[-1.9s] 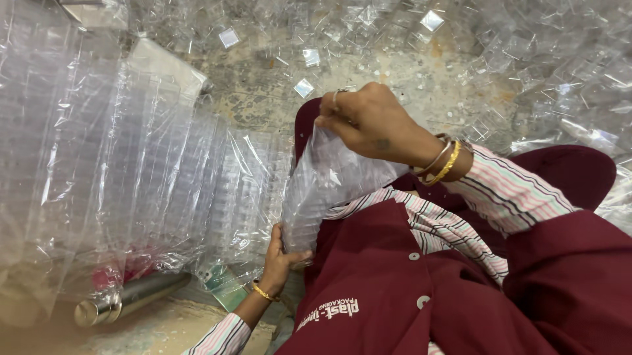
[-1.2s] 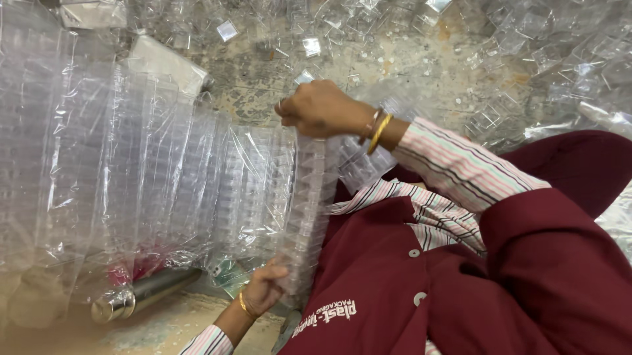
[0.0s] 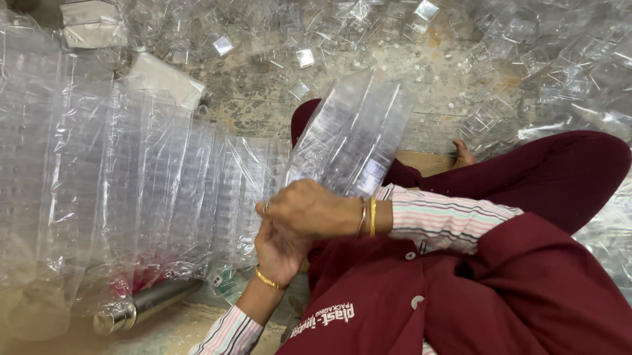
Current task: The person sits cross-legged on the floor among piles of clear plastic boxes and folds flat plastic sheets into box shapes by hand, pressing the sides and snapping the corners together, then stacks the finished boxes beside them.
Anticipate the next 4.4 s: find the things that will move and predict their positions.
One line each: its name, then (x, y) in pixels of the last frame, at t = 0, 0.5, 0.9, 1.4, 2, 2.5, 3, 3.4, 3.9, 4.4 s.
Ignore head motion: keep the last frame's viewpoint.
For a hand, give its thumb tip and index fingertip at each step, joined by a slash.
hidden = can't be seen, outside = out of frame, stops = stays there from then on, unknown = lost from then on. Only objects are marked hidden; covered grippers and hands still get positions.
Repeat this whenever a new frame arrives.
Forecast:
plastic bag packed with rows of clear boxes: (344, 153) (348, 155) (343, 163) (252, 192) (254, 203) (260, 179) stops
left hand: (265, 211)/(289, 203) (287, 187)/(278, 176) (322, 191)/(286, 170) (192, 236)/(204, 239) (209, 242)/(190, 260) (235, 229)/(210, 226) (290, 193)/(273, 183) (337, 142)/(333, 110) (399, 181)/(408, 147) (381, 156)/(380, 128)
right hand: (273, 219)/(267, 210) (268, 230)/(264, 218) (256, 232)/(261, 221) (268, 241)/(263, 238) (336, 240)/(331, 232) (392, 207)/(384, 196) (432, 184)/(424, 170) (420, 233)/(414, 219) (440, 200)/(434, 188) (436, 179)/(432, 169)

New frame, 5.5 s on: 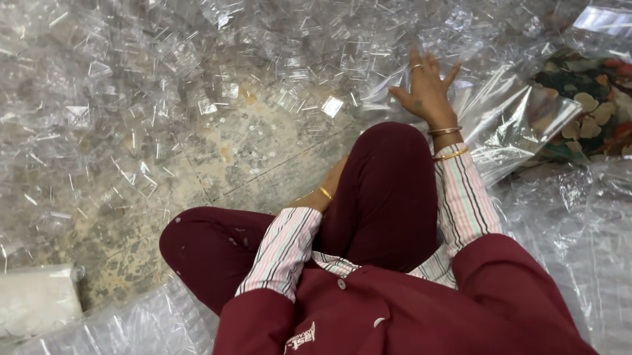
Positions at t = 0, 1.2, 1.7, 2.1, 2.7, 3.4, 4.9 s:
small bunch of clear plastic boxes: hidden hidden hidden hidden (192, 130) (264, 135) (271, 155)
left hand: (364, 160)/(370, 141) (394, 113)/(408, 87) (296, 118)/(314, 100) (276, 121)/(273, 87) (159, 134)/(173, 109) (227, 134)/(249, 120) (261, 158)/(258, 153)
right hand: (389, 76)/(416, 40) (402, 102)/(419, 80) (374, 77)/(443, 53) (346, 103)/(340, 71) (298, 141)/(270, 107) (278, 147)/(282, 88) (295, 147)/(276, 145)

